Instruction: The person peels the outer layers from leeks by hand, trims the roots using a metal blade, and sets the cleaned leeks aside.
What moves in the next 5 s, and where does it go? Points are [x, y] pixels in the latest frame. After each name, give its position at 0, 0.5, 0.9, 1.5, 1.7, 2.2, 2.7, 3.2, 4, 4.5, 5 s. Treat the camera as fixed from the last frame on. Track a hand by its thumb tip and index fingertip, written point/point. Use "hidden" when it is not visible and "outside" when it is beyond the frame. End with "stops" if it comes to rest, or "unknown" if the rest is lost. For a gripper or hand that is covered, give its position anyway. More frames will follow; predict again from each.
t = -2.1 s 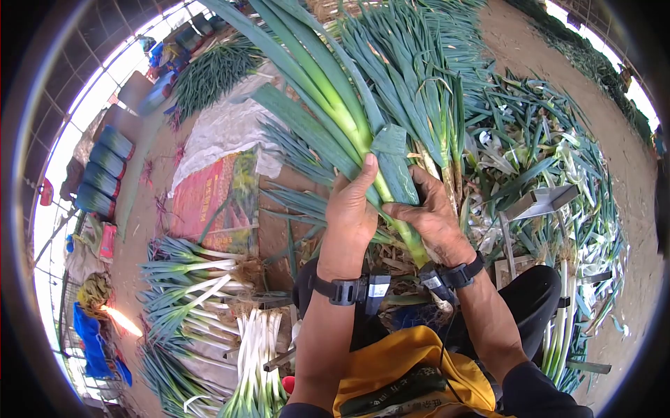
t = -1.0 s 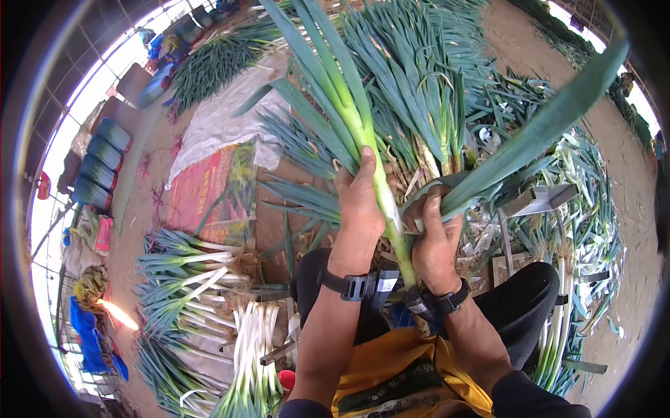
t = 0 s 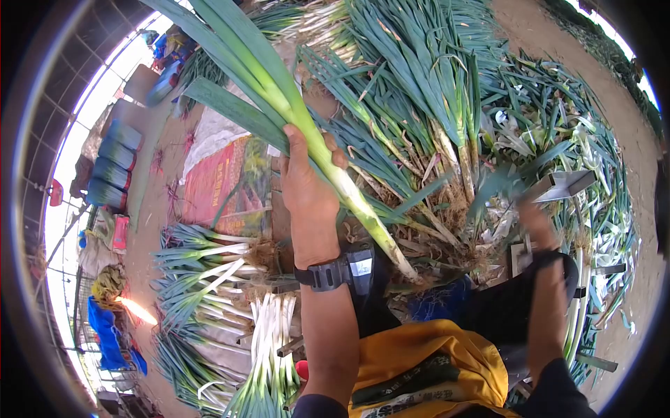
leek with green leaves and white stalk: [331, 169] [374, 165] [371, 157] [371, 164] [369, 164] [391, 154] [387, 155] [386, 154] [364, 171] [364, 148] [370, 190]
left hand: [287, 127]/[314, 129] [338, 122]/[359, 124] [348, 124]/[370, 131] [343, 135]/[366, 143] [341, 136]/[363, 143] [372, 129]/[380, 116] [369, 140]/[369, 137] [363, 139]/[369, 131] [363, 133]/[366, 125] [362, 126]/[366, 121] [292, 133]/[308, 129]
right hand: [524, 213]/[520, 208] [432, 232]/[448, 197] [407, 220]/[419, 206] [416, 221]/[422, 211] [418, 216]/[425, 205] [437, 207]/[444, 195] [437, 215]/[449, 205] [437, 233]/[446, 223] [409, 248]/[414, 216] [427, 264]/[426, 235] [469, 270]/[471, 253]

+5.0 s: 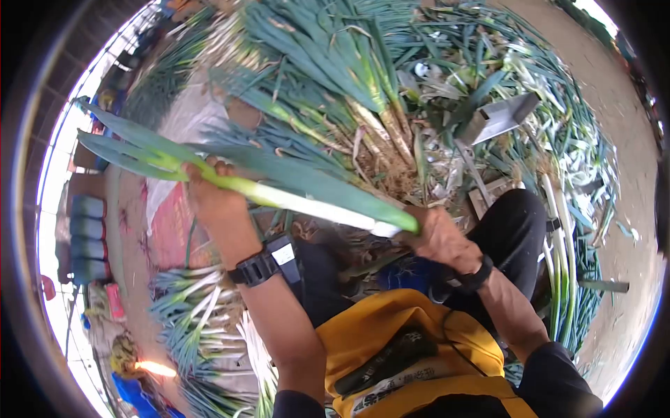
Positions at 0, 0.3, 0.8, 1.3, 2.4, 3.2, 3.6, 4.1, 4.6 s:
leek with green leaves and white stalk: [262, 194] [246, 198] [231, 203] [220, 202] [256, 191] [246, 199] [261, 214] [289, 222] [284, 207]
left hand: [184, 169]/[198, 159] [162, 177]/[175, 173] [156, 189]/[173, 180] [153, 181]/[171, 171] [180, 159]/[210, 141] [162, 176]/[185, 167] [165, 180]/[175, 187] [182, 182]/[187, 187] [180, 193]/[189, 194]
right hand: [403, 238]/[399, 220] [432, 220]/[435, 213] [376, 241]/[375, 234] [456, 149]/[444, 140] [346, 230]/[338, 222] [385, 184]/[379, 187] [407, 225]/[409, 222] [502, 277]/[502, 263] [607, 229]/[607, 214]

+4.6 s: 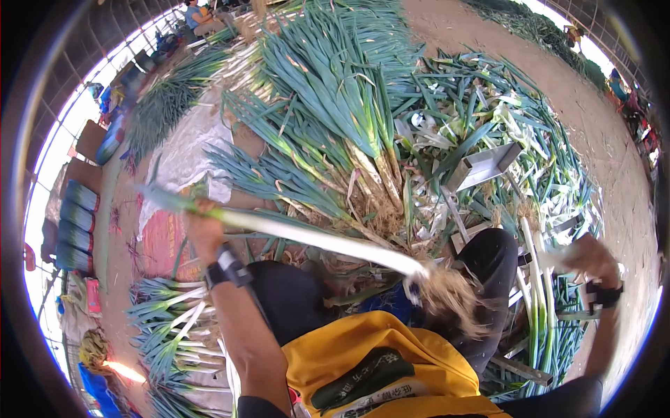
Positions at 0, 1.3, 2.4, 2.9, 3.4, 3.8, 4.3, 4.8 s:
leek with green leaves and white stalk: [283, 231] [289, 217] [290, 223] [289, 225] [271, 214] [235, 209] [247, 197] [250, 192]
left hand: [189, 202]/[198, 205] [184, 201]/[200, 192] [213, 212]/[204, 212] [179, 207]/[192, 207] [198, 207]/[182, 216] [167, 208]/[186, 202] [191, 182]/[218, 176] [204, 170]/[238, 172]
right hand: [574, 255]/[574, 242] [433, 227]/[437, 219] [436, 226]/[442, 215] [431, 238]/[440, 230] [486, 242]/[488, 239] [474, 239]/[471, 239] [331, 228]/[334, 206] [294, 226]/[302, 213]

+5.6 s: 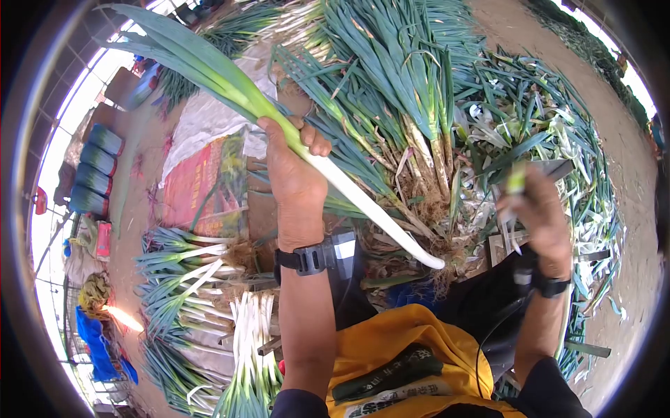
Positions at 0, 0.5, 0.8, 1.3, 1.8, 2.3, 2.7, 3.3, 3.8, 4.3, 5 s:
leek with green leaves and white stalk: [327, 169] [335, 162] [331, 162] [321, 171] [322, 170] [329, 173] [330, 172] [327, 180] [325, 195] [343, 188] [317, 179]
left hand: [255, 121]/[297, 129] [275, 118]/[311, 121] [274, 120]/[308, 123] [236, 134]/[273, 133] [211, 149]/[252, 140] [228, 134]/[274, 134] [235, 129]/[284, 133] [227, 130]/[275, 140] [206, 144]/[242, 150] [213, 141]/[254, 145] [216, 146]/[252, 145]
right hand: [514, 207]/[505, 179] [400, 229]/[408, 211] [397, 237]/[400, 225] [419, 304]/[411, 293] [463, 242]/[461, 231] [433, 235]/[434, 221] [431, 239]/[431, 227] [448, 220]/[446, 212] [556, 202]/[554, 206] [462, 247]/[464, 228] [465, 253]/[466, 233]

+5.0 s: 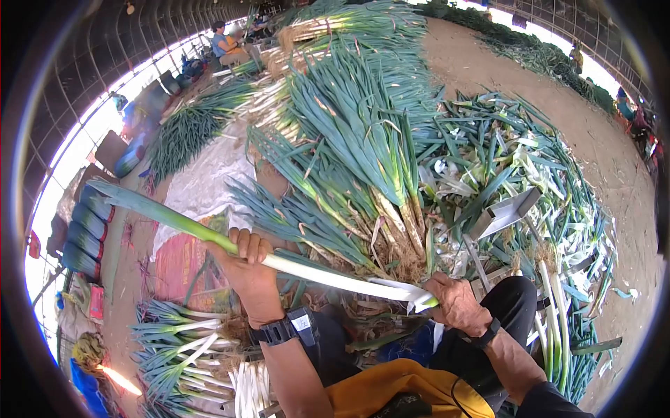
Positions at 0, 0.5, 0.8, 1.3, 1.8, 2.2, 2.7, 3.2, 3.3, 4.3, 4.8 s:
leek with green leaves and white stalk: [288, 266] [288, 266] [289, 268] [303, 271] [330, 264] [329, 282] [332, 279] [317, 272] [318, 267] [307, 261] [334, 262]
left hand: [204, 241]/[233, 241] [204, 245]/[234, 245] [213, 245]/[237, 245] [232, 248]/[246, 248] [210, 240]/[231, 236] [202, 251]/[222, 255] [207, 250]/[230, 249] [208, 253]/[225, 253] [209, 252]/[224, 253] [220, 243]/[239, 245] [229, 242]/[248, 246]
right hand: [432, 308]/[428, 291] [443, 306]/[439, 293] [445, 306]/[439, 288] [451, 299]/[449, 288] [451, 299]/[449, 286] [443, 322]/[442, 300] [448, 318]/[454, 308] [578, 211]/[580, 193] [596, 191]/[602, 169] [467, 273]/[461, 267] [462, 272]/[462, 262]

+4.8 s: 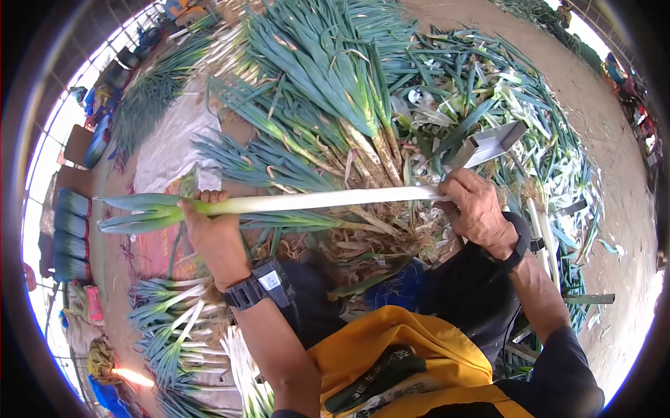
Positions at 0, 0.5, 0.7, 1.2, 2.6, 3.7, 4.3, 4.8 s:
leek with green leaves and white stalk: [293, 202] [267, 198] [290, 194] [294, 207] [307, 212] [283, 212] [297, 204] [292, 191]
left hand: [180, 199]/[200, 199] [186, 199]/[211, 187] [189, 195]/[208, 182] [163, 198]/[178, 192] [227, 200]/[188, 189] [186, 202]/[202, 200] [217, 215]/[199, 208] [208, 215]/[176, 214]
right hand: [448, 206]/[447, 193] [463, 200]/[459, 198] [463, 202]/[466, 196] [452, 228]/[456, 210] [469, 230]/[462, 217] [469, 228]/[461, 216] [509, 175]/[517, 175] [449, 219]/[457, 179]

